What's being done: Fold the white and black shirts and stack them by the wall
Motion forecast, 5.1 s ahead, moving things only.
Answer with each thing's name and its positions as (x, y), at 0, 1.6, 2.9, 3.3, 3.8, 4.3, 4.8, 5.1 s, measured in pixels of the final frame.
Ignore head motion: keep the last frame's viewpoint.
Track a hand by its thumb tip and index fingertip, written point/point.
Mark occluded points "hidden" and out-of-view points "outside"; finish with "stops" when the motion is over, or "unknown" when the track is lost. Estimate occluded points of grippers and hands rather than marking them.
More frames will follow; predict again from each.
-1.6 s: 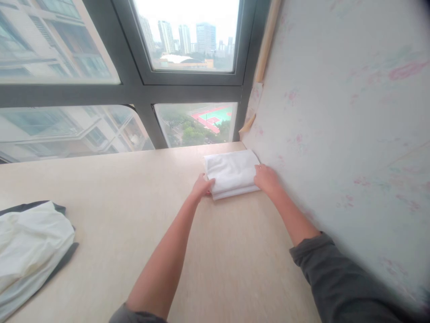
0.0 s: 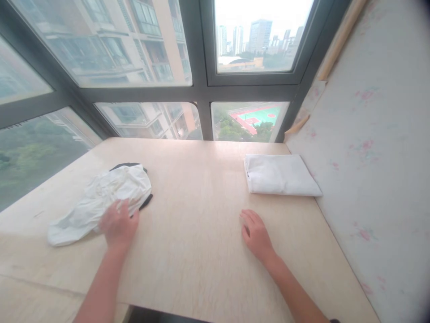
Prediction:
cream-white printed T-shirt: (106, 199) (218, 202) (222, 216) (224, 220) (223, 213) (225, 215) stops
left hand: (140, 208)/(134, 199) (187, 164)/(186, 162) (224, 208)/(221, 212) (190, 187)/(188, 182) (221, 228)/(226, 216) (213, 215)/(207, 221) (193, 195)/(189, 196) (192, 197)/(189, 203)
right hand: (247, 226)/(238, 215) (247, 229)/(239, 215) (257, 238)/(257, 234) (278, 220)/(277, 215) (251, 227)/(246, 224) (258, 236)/(256, 238) (253, 237)/(255, 247) (266, 234)/(262, 219)

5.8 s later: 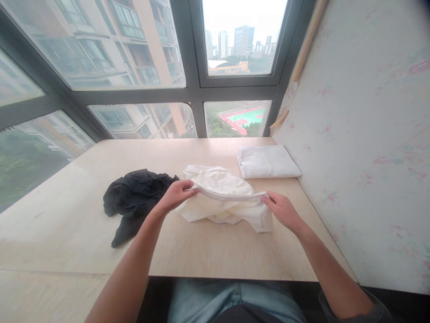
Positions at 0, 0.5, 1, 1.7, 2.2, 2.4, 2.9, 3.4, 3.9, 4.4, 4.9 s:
cream-white printed T-shirt: (224, 197) (225, 197) (217, 204) (219, 203) (203, 207) (198, 200) (200, 191) (202, 183) (212, 208) (208, 210) (207, 204)
black shirt: (136, 197) (136, 197) (136, 197) (136, 197) (136, 197) (136, 197) (136, 197) (136, 197) (136, 197) (120, 191) (118, 195)
left hand: (200, 191)/(195, 194) (199, 184)/(200, 186) (227, 235)/(228, 237) (226, 236)/(228, 239) (162, 190)/(165, 190) (138, 168)/(138, 174) unknown
right hand: (261, 197)/(264, 206) (261, 202)/(256, 205) (238, 207)/(233, 208) (208, 183)/(203, 184) (234, 158)/(245, 159) (253, 161)/(252, 157) unknown

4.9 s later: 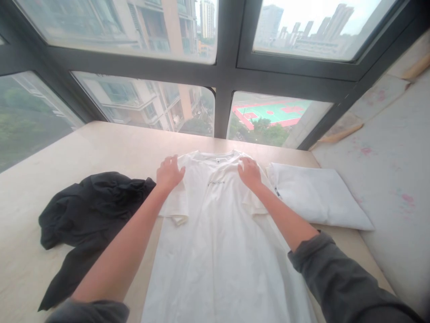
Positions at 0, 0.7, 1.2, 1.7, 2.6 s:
cream-white printed T-shirt: (220, 235) (216, 224) (219, 227) (220, 250) (222, 253)
left hand: (183, 167)/(176, 156) (171, 147)/(170, 143) (215, 249)/(221, 235) unknown
right hand: (241, 165)/(240, 159) (257, 144)/(255, 141) (269, 185)/(262, 181) outside outside

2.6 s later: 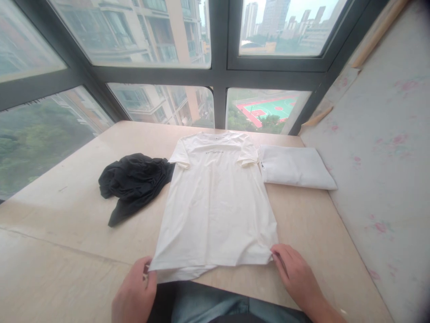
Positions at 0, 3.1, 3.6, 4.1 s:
cream-white printed T-shirt: (216, 203) (209, 155) (215, 192) (215, 205)
right hand: (277, 257)/(272, 256) (367, 145)/(358, 138) (292, 235)/(287, 232) (296, 256)/(292, 255)

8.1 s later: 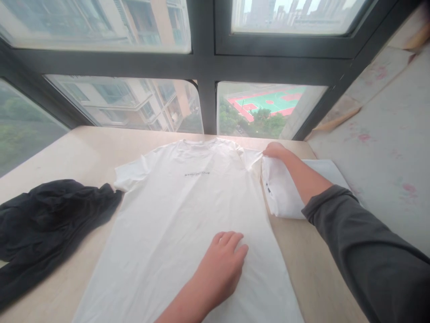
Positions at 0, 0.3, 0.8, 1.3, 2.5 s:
cream-white printed T-shirt: (191, 229) (192, 228) (190, 223) (190, 224) (188, 218)
left hand: (236, 261)/(247, 256) (235, 250)/(244, 243) (257, 167)/(253, 159) (261, 173)/(263, 171) (253, 183)/(250, 171)
right hand: (264, 152)/(265, 153) (261, 143)/(261, 144) (265, 135)/(261, 135) (274, 148)/(272, 147) (241, 156)/(237, 150)

